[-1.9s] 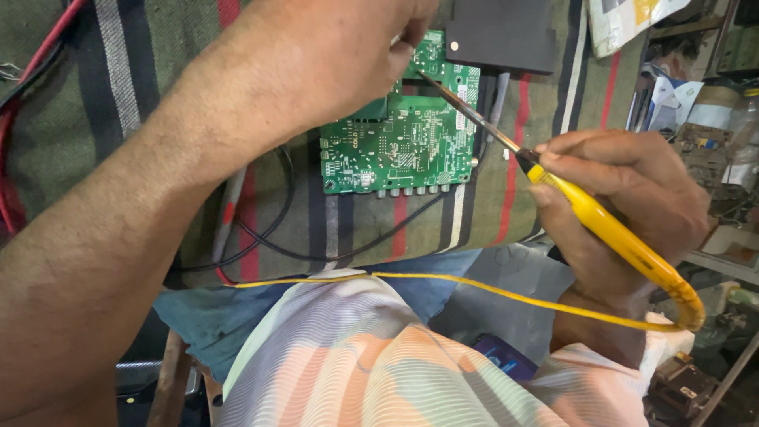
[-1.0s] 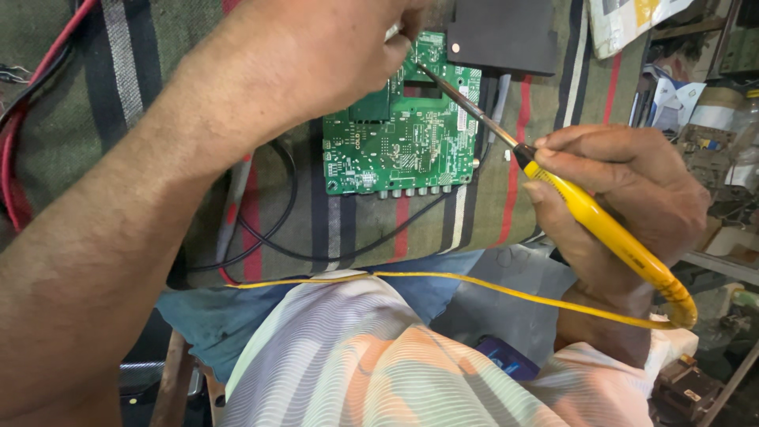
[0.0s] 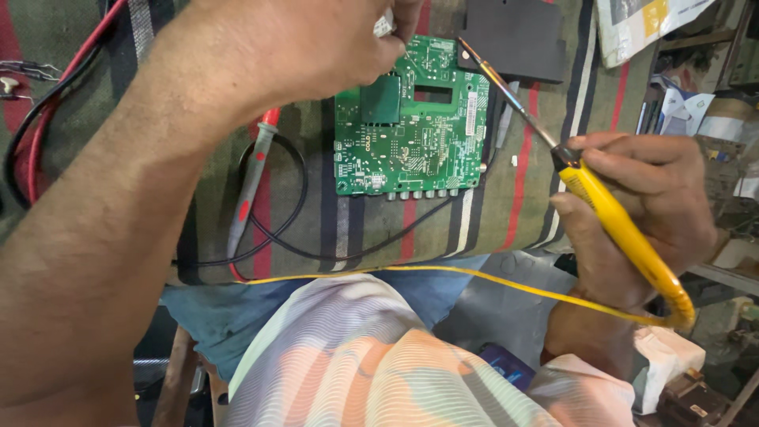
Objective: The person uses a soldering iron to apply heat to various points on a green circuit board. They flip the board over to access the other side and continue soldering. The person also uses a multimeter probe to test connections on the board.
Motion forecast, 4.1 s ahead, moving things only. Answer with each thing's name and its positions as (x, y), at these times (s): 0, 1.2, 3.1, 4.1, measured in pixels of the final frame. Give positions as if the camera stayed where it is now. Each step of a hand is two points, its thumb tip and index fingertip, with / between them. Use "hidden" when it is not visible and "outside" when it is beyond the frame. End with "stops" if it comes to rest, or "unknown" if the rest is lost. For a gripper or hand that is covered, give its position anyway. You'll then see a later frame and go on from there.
yellow soldering iron: (589, 192) (553, 193) (547, 182) (257, 300)
small red and white solder pack: (384, 23) (391, 43) hidden (392, 6)
left hand: (390, 43)/(401, 23) (391, 49)/(397, 41) outside (258, 283)/(239, 266)
right hand: (553, 188)/(594, 166) (521, 188)/(544, 162) (517, 172)/(538, 150) (218, 330)/(225, 264)

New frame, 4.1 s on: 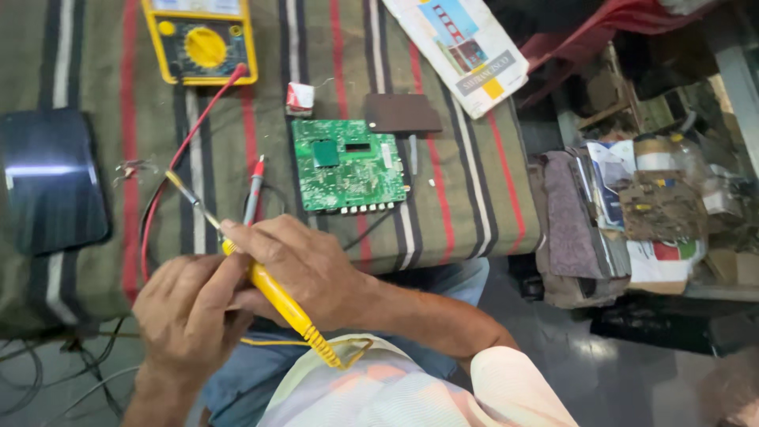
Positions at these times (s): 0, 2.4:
left hand: (258, 279)/(242, 247) outside
right hand: (230, 304)/(232, 226) (409, 200)/(400, 194)

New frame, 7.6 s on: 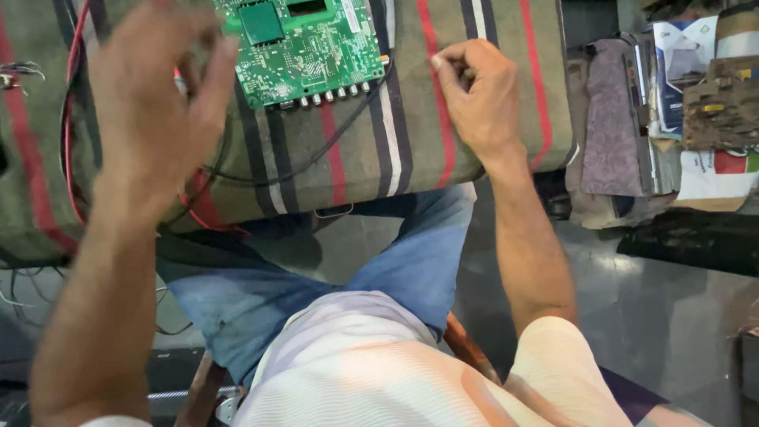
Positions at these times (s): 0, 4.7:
left hand: (210, 56)/(206, 45) (258, 172)/(233, 138)

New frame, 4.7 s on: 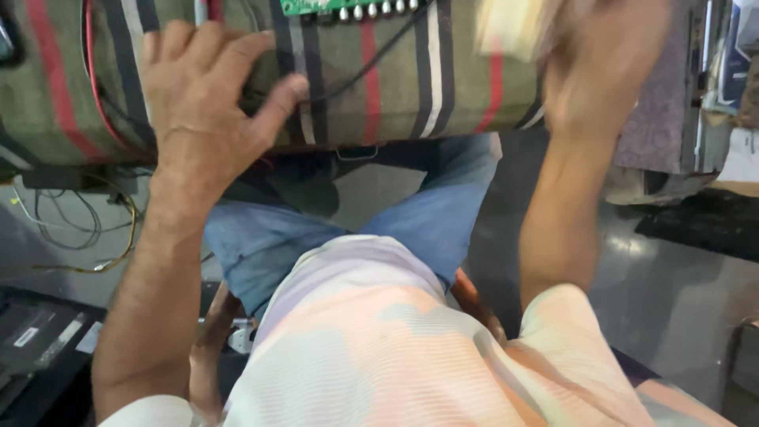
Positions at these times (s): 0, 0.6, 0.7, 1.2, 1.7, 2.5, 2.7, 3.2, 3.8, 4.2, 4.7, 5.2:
green circuit board with black flap: (353, 6) (353, 6) (353, 6) (353, 6) (353, 6) (353, 6) (353, 6) (353, 6) (353, 6) (353, 6) (353, 6) outside
wooden drawer: (356, 148) (348, 145) (348, 147) (367, 181) (360, 182) (360, 182) (360, 182) (360, 182) (364, 182) (361, 147) stops
pale bristle brush: hidden (367, 146) (364, 150) (387, 146) hidden hidden hidden hidden hidden hidden hidden hidden
left hand: (288, 92)/(264, 47) (317, 110)/(320, 96) (314, 105)/(320, 96) (329, 112)/(327, 94) (327, 92)/(321, 82) (333, 73)/(309, 76) (333, 74)/(311, 74) (338, 76)/(315, 76) (353, 230)/(366, 209) (352, 161)/(376, 142) unknown

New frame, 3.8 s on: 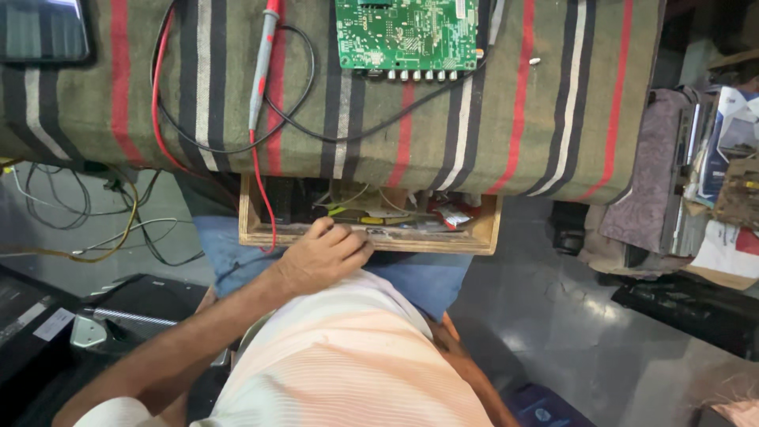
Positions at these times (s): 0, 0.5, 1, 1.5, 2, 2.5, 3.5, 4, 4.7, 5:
green circuit board with black flap: (408, 28) (408, 28) (408, 28) (419, 29) outside outside (418, 0) outside outside outside
wooden drawer: (370, 216) (374, 183) (373, 179) (373, 179) hidden hidden hidden hidden hidden hidden
left hand: (354, 261)/(370, 244) (367, 198)/(393, 185) unknown
right hand: (412, 331)/(412, 321) (416, 334)/(416, 326) (419, 344)/(420, 336) (423, 343)/(423, 337) (410, 315)/(409, 311) (407, 281)/(407, 279) (425, 314)/(427, 315) (568, 85)/(550, 105) outside outside

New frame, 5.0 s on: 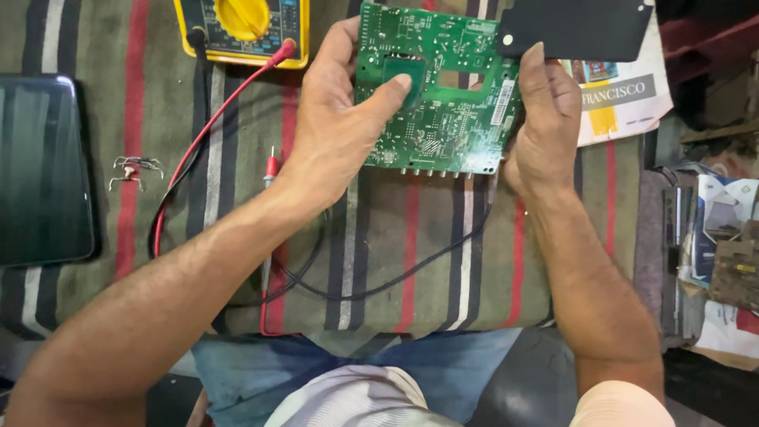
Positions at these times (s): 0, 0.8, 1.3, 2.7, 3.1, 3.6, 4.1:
green circuit board with black flap: (436, 93) (434, 96) (441, 96) (444, 77) (503, 55) (477, 56) (468, 57)
left hand: (407, 81)/(396, 27) (419, 73)/(374, 16) (422, 84)/(377, 20) (422, 69)/(386, 15) (371, 40)/(373, 20) outside (331, 10)/(336, 42)
right hand: (540, 48)/(503, 65) (525, 67)/(489, 73) (534, 61)/(496, 85) (506, 80)/(487, 71) (503, 102)/(521, 82) (474, 118)/(477, 107) (458, 129)/(472, 110)

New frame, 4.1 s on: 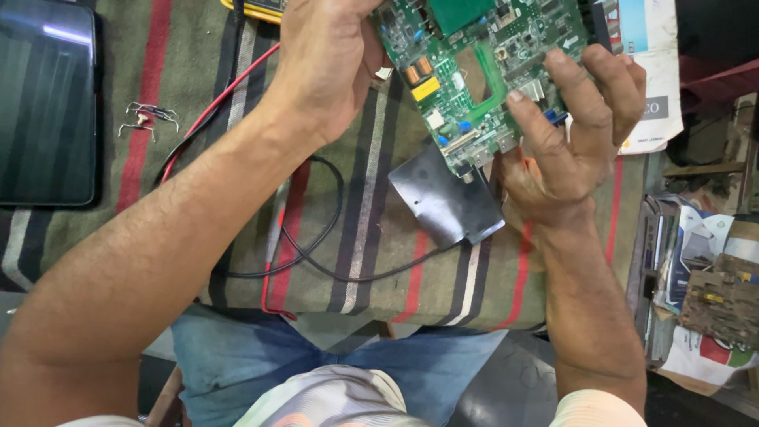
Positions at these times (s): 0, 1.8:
right hand: (485, 123)/(505, 103) (428, 169)/(446, 166)

